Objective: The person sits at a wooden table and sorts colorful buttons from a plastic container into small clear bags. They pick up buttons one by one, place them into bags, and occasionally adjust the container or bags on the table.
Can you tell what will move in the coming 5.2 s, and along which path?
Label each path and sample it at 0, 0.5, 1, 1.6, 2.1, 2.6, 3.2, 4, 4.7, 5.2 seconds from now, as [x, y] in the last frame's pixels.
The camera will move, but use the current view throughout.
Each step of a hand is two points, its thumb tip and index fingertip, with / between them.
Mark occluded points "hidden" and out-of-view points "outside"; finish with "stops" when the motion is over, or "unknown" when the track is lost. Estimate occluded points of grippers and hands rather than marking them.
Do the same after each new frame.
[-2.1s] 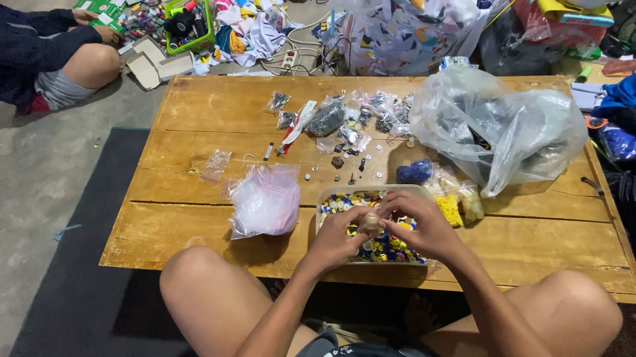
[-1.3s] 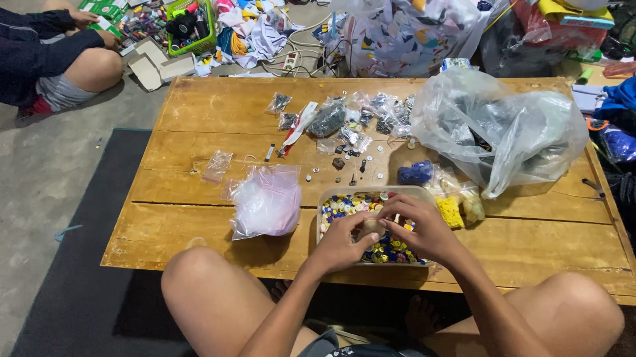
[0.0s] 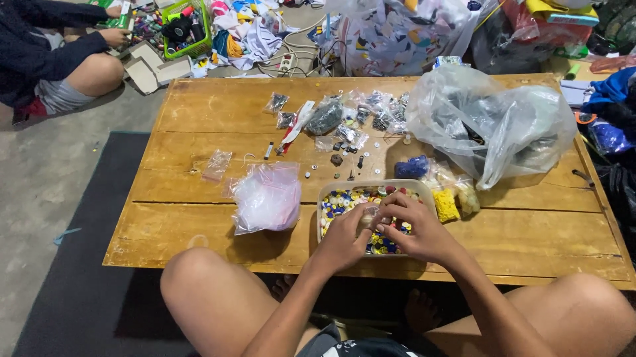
small clear bag of cream buttons: [367, 219] [365, 223] [353, 216] [345, 210] [351, 207] [368, 210] [360, 207] [367, 212] [360, 208] [361, 210]
left hand: [369, 230]/[381, 204] [376, 236]/[377, 215] [368, 216]/[360, 214] [360, 207]/[355, 204] [370, 210]/[358, 199] [375, 220]/[370, 207] [373, 209]/[367, 199] [376, 220]/[371, 203] [368, 208]/[368, 204] [371, 214]/[368, 207]
right hand: [378, 225]/[371, 220] [382, 229]/[369, 223] [438, 319]/[436, 322] [410, 208]/[406, 211] [387, 203]/[388, 199] [386, 198]/[382, 193] [395, 207]/[386, 196] [408, 210]/[400, 201] [401, 201]/[389, 193] [401, 218]/[401, 210]

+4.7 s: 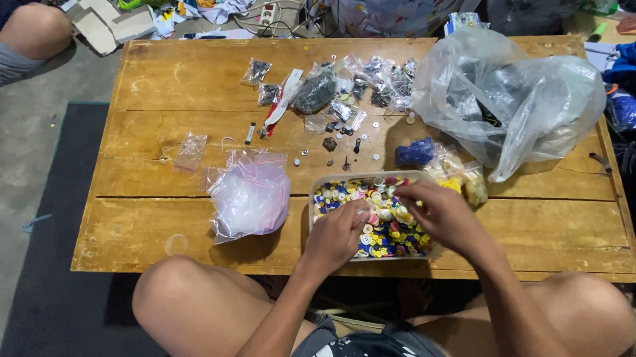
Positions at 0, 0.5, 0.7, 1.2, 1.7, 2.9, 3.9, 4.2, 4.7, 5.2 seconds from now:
small clear bag of cream buttons: [358, 213] [359, 216] [356, 215] [359, 222] [353, 219] [354, 220] [367, 219] [369, 218] [372, 223] [373, 232]
left hand: [367, 214]/[368, 208] [371, 220]/[367, 211] [362, 212]/[362, 209] [362, 232]/[364, 207] [353, 226]/[358, 200] [359, 231]/[359, 208] [379, 226]/[370, 213] [376, 224]/[373, 212] [376, 232]/[374, 215] [374, 225]/[377, 218]
right hand: [406, 204]/[391, 195] [403, 219]/[403, 208] [404, 216]/[404, 207] [370, 214]/[362, 209] [359, 223]/[349, 210] [360, 217]/[347, 209] [384, 218]/[372, 207] [386, 214]/[375, 206] [380, 218]/[372, 205] [375, 222]/[366, 211]

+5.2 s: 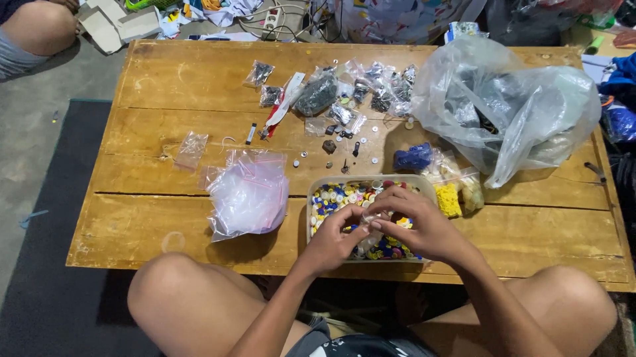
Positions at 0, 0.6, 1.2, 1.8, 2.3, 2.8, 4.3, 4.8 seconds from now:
small clear bag of cream buttons: [370, 233] [370, 230] [366, 235] [363, 235] [354, 230] [332, 216] [355, 225] [361, 224]
left hand: [371, 226]/[374, 219] [367, 213]/[381, 209] [363, 214]/[381, 209] [365, 252]/[381, 221] [375, 234]/[377, 221] [352, 214]/[351, 218] [376, 233]/[366, 221] [377, 236]/[363, 214]
right hand: [373, 223]/[363, 212] [377, 217]/[367, 212] [373, 227]/[370, 218] [375, 220]/[367, 223] [438, 223]/[426, 198] [413, 318]/[416, 328] [396, 219]/[391, 212] [395, 212]/[384, 205]

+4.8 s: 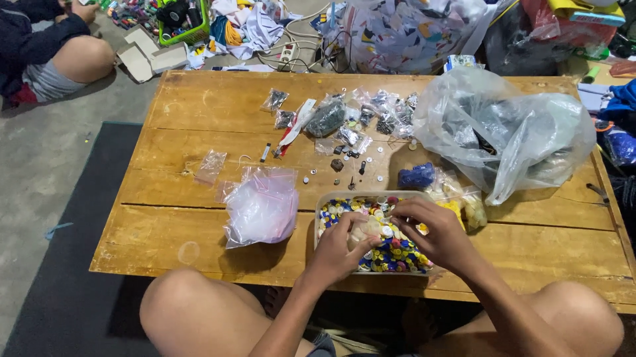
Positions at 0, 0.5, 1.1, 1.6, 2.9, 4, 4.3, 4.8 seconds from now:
small clear bag of cream buttons: [364, 232] [370, 237] [357, 229] [358, 227] [356, 226] [341, 227] [343, 227] [341, 220]
left hand: [379, 243]/[366, 223] [384, 247]/[379, 225] [369, 224]/[367, 219] [374, 227]/[365, 218] [362, 220]/[370, 222] [353, 222]/[354, 225] [354, 219]/[354, 226] [353, 214]/[354, 213]
right hand: [395, 221]/[385, 214] [392, 232]/[379, 220] [412, 223]/[401, 215] [400, 241]/[396, 232] [396, 216]/[385, 212] [387, 229]/[384, 224] [401, 220]/[397, 213] [396, 215]/[379, 199]

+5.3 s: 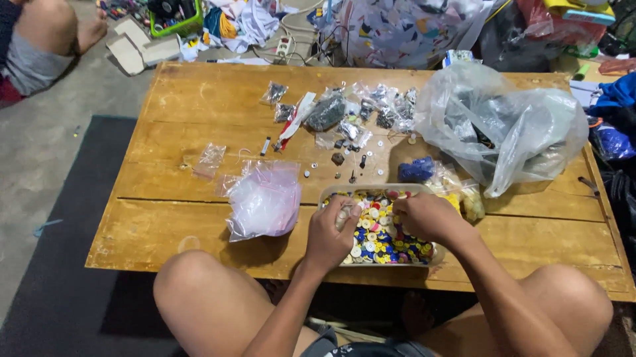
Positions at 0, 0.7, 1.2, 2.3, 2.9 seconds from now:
small clear bag of cream buttons: [345, 214] [349, 218] [350, 216] [360, 222] [357, 219]
left hand: [359, 208]/[357, 213] [363, 212]/[359, 216] [363, 212]/[360, 217] [379, 227]/[372, 216] [375, 222]/[366, 218]
right hand: [402, 217]/[395, 216] [387, 208]/[382, 202] [401, 210]/[395, 203] [390, 201]/[380, 191] [395, 218]/[388, 214]

